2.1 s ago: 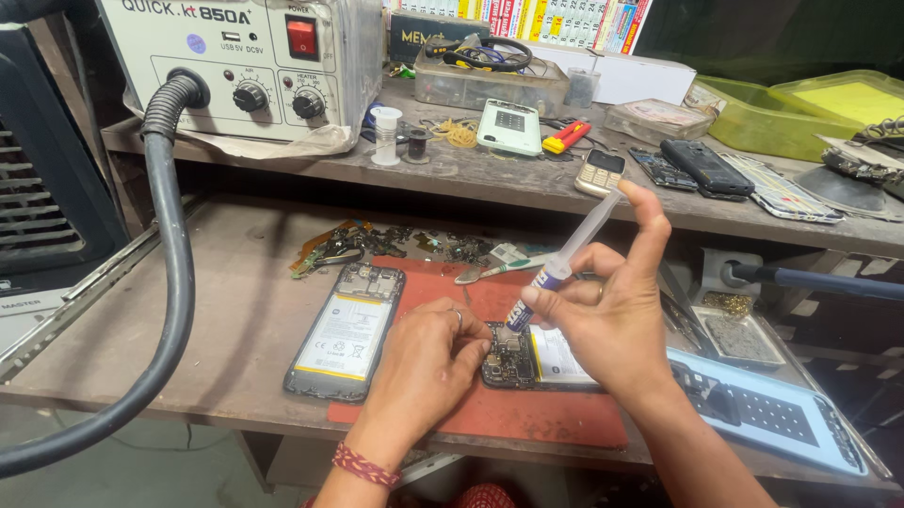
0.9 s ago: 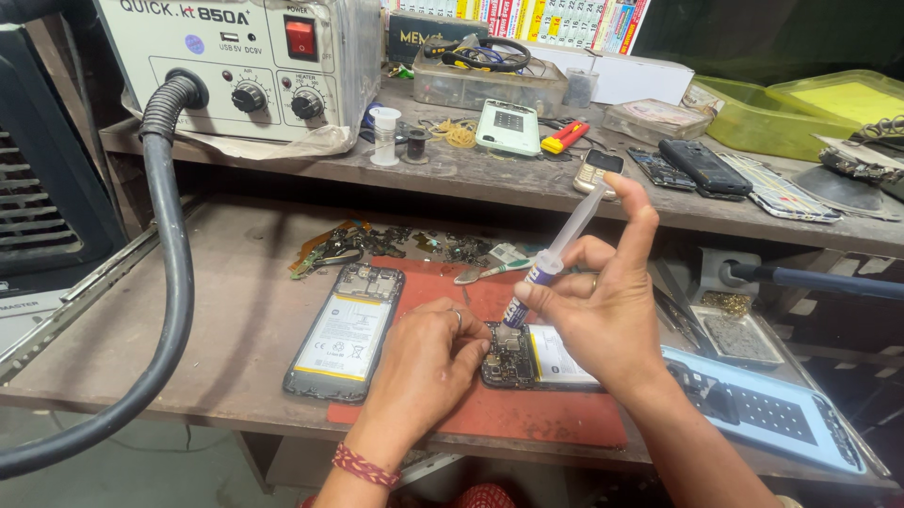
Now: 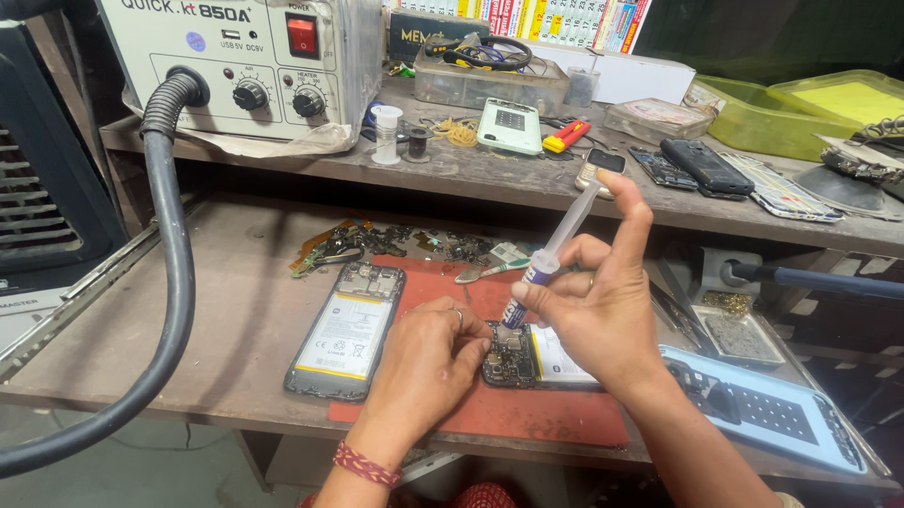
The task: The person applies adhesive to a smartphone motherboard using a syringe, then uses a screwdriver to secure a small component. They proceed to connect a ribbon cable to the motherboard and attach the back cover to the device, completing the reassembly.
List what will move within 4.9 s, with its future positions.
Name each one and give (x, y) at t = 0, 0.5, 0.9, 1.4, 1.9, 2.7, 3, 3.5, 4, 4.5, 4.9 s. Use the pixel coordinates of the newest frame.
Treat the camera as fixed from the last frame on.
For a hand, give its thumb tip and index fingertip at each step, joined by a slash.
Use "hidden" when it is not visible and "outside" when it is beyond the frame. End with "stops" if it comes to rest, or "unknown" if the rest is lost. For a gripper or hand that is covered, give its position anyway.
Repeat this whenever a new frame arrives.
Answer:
flux paste syringe: (545, 260) (544, 259) (543, 259) (556, 253) (556, 256) (557, 260) (551, 262) (562, 260) (567, 262) (611, 252) (602, 257)
right hand: (521, 286)/(603, 182) (521, 284)/(598, 181) (520, 284)/(595, 180) (532, 278)/(615, 175) (532, 277)/(621, 178) (534, 285)/(618, 185) (530, 287)/(611, 185) (538, 285)/(629, 184) (543, 285)/(637, 187) (585, 266)/(695, 191) (576, 275)/(686, 200)

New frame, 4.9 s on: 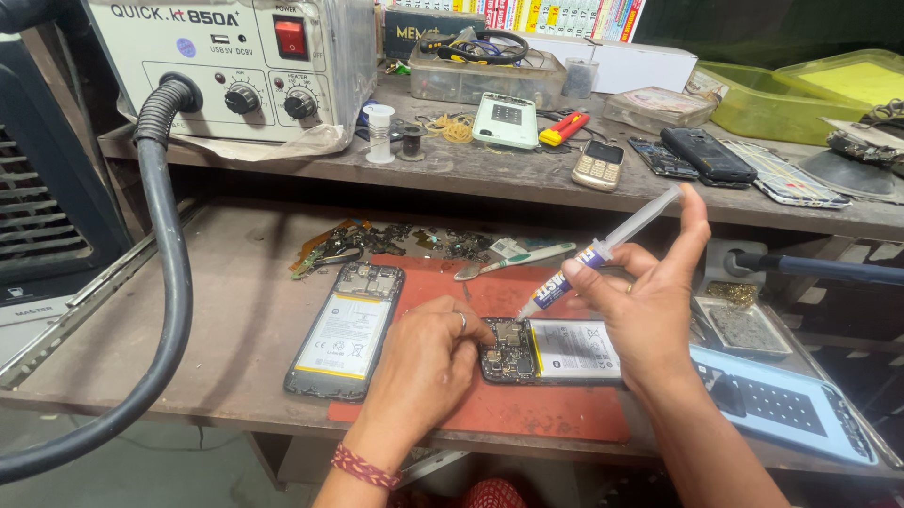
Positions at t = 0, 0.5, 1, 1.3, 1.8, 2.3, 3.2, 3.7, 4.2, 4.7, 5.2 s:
flux paste syringe: (599, 250) (587, 257) (582, 260) (576, 264) (580, 260) (599, 244) (607, 232) (599, 235) (589, 240) stops
left hand: (466, 342)/(483, 342) (468, 337)/(483, 334) (468, 340)/(485, 343) (467, 342)/(484, 342) (467, 344)/(485, 341) (473, 336)/(484, 328) (507, 321)/(516, 310) (502, 332)/(516, 323) (499, 331)/(519, 326) (497, 330)/(517, 323) (499, 329)/(516, 319)
right hand: (573, 268)/(683, 189) (562, 275)/(666, 191) (558, 281)/(659, 193) (551, 286)/(652, 195) (553, 283)/(655, 192) (571, 265)/(682, 177) (579, 248)/(695, 171) (571, 251)/(682, 170) (561, 258)/(665, 174) (562, 261)/(666, 176) (568, 261)/(672, 176)

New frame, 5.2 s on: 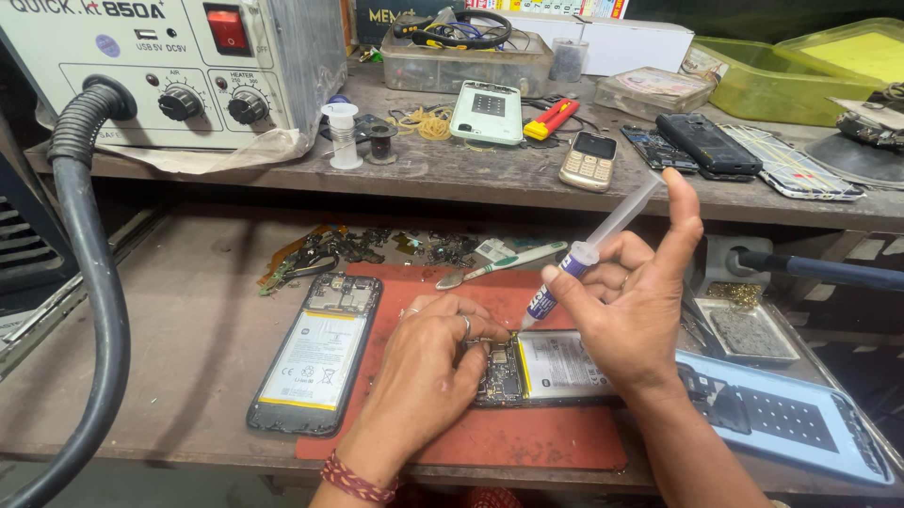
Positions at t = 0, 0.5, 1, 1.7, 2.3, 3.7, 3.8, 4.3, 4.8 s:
flux paste syringe: (585, 253) (613, 243) (628, 240) (622, 244) stops
left hand: (481, 348)/(500, 336) (485, 346)/(499, 323) (496, 331)/(495, 328) (497, 334)/(494, 337) (501, 335)/(497, 325) (489, 344)/(488, 345) (487, 344)/(485, 343) (465, 349)/(481, 347) (514, 352)/(531, 327)
right hand: (555, 271)/(668, 178) (580, 258)/(721, 181) (592, 252)/(744, 187) (587, 255)/(737, 188) (587, 256)/(734, 191) (581, 256)/(726, 186) (581, 259)/(726, 191) (580, 259)/(722, 192) (582, 258)/(729, 190)

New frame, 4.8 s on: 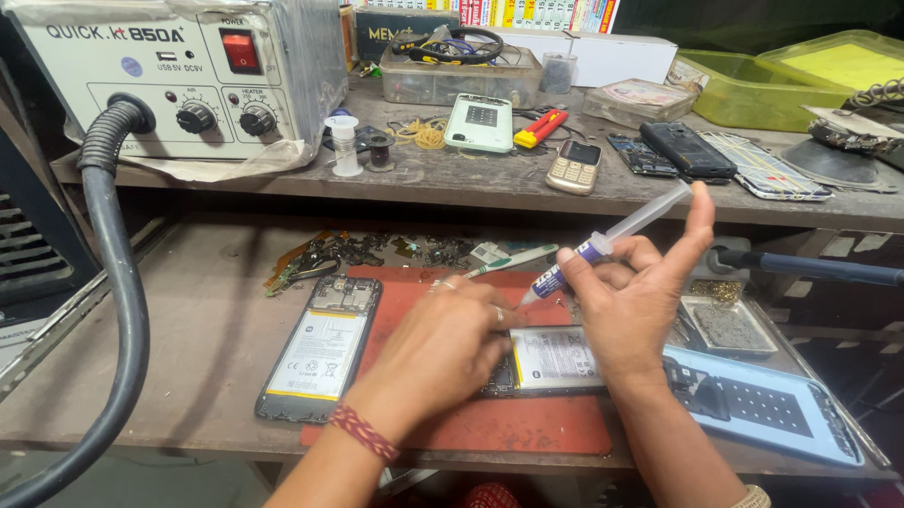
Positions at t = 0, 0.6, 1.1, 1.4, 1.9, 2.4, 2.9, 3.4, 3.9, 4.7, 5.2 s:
flux paste syringe: (602, 244) (613, 243) (606, 248) (603, 248) (601, 251) (592, 241) (592, 228) (572, 193) (539, 224) (514, 250) (517, 269)
left hand: (504, 346)/(520, 323) (534, 374)/(530, 360) (491, 325)/(508, 318) (473, 339)/(494, 333) (463, 309)/(488, 303) (477, 276)/(469, 274) (438, 282)/(455, 266) (447, 279)/(448, 268) (466, 281)/(452, 256) (456, 297)/(454, 277) (457, 300)/(457, 280)
right hand: (567, 257)/(700, 191) (578, 255)/(717, 193) (572, 259)/(707, 194) (569, 260)/(703, 193) (568, 263)/(698, 196) (562, 253)/(688, 189) (570, 243)/(686, 169) (560, 199)/(647, 118) (530, 228)/(616, 154) (514, 259)/(592, 202) (578, 246)/(598, 242)

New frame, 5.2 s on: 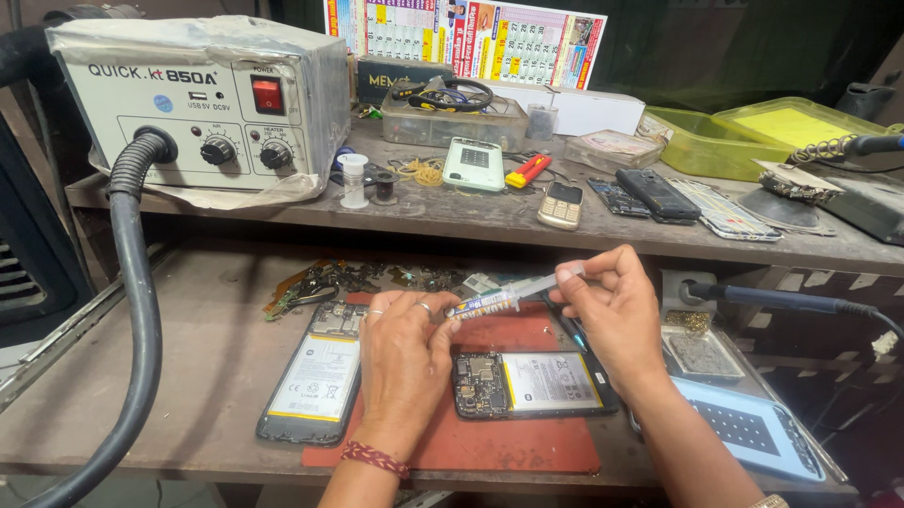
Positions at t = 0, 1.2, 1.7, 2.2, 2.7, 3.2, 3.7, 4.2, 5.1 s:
flux paste syringe: (508, 295) (518, 309) (522, 282) stops
left hand: (454, 323)/(454, 304) (461, 324)/(460, 303) (454, 319)/(447, 291) (454, 322)/(450, 297) (455, 323)/(451, 300) (487, 319)/(487, 290) (509, 338)/(510, 310) (563, 366)/(568, 334) (580, 352)/(587, 325)
right hand: (563, 274)/(581, 270) (512, 330)/(499, 300) (527, 292)/(515, 268) (525, 282)/(512, 267) (525, 296)/(524, 262) (532, 300)/(532, 261) (548, 314)/(545, 260) (630, 347)/(608, 330) (625, 359)/(613, 340)

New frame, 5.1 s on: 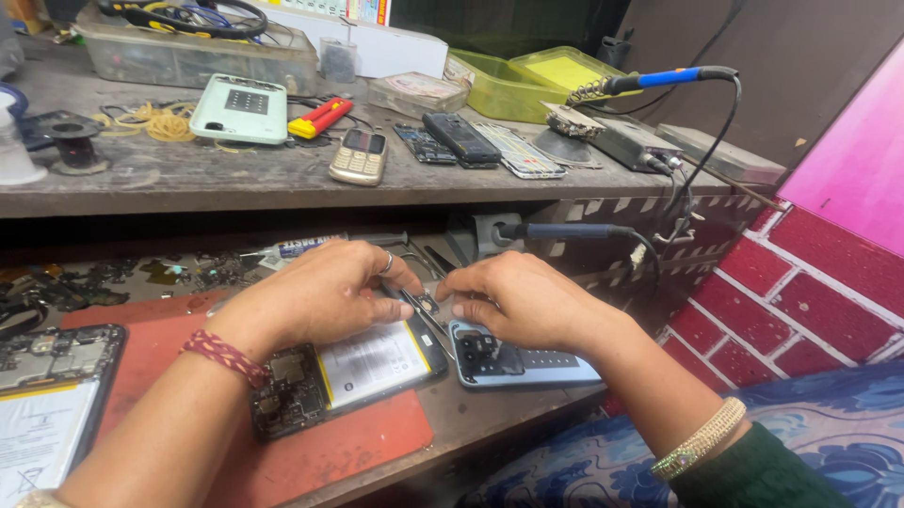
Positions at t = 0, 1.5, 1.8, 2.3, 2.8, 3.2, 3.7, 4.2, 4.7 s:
opened smartphone with exposed black motherboard: (352, 371) (352, 371) (347, 377) (350, 375) (346, 375) (340, 360) (338, 359) (332, 359) (329, 360)
left hand: (410, 320)/(417, 287) (370, 328)/(374, 309) (355, 343)/(368, 318) (346, 347)/(365, 320) (369, 385)/(379, 304) (353, 407)/(370, 308) (345, 402)/(365, 303) (345, 402)/(364, 295) (355, 309)/(353, 284)
right hand: (456, 316)/(444, 298) (421, 301)/(415, 295) (413, 352)/(401, 321) (444, 399)/(399, 316) (438, 392)/(401, 316) (423, 384)/(397, 310) (417, 389)/(393, 315) (410, 390)/(388, 316) (431, 300)/(423, 285)

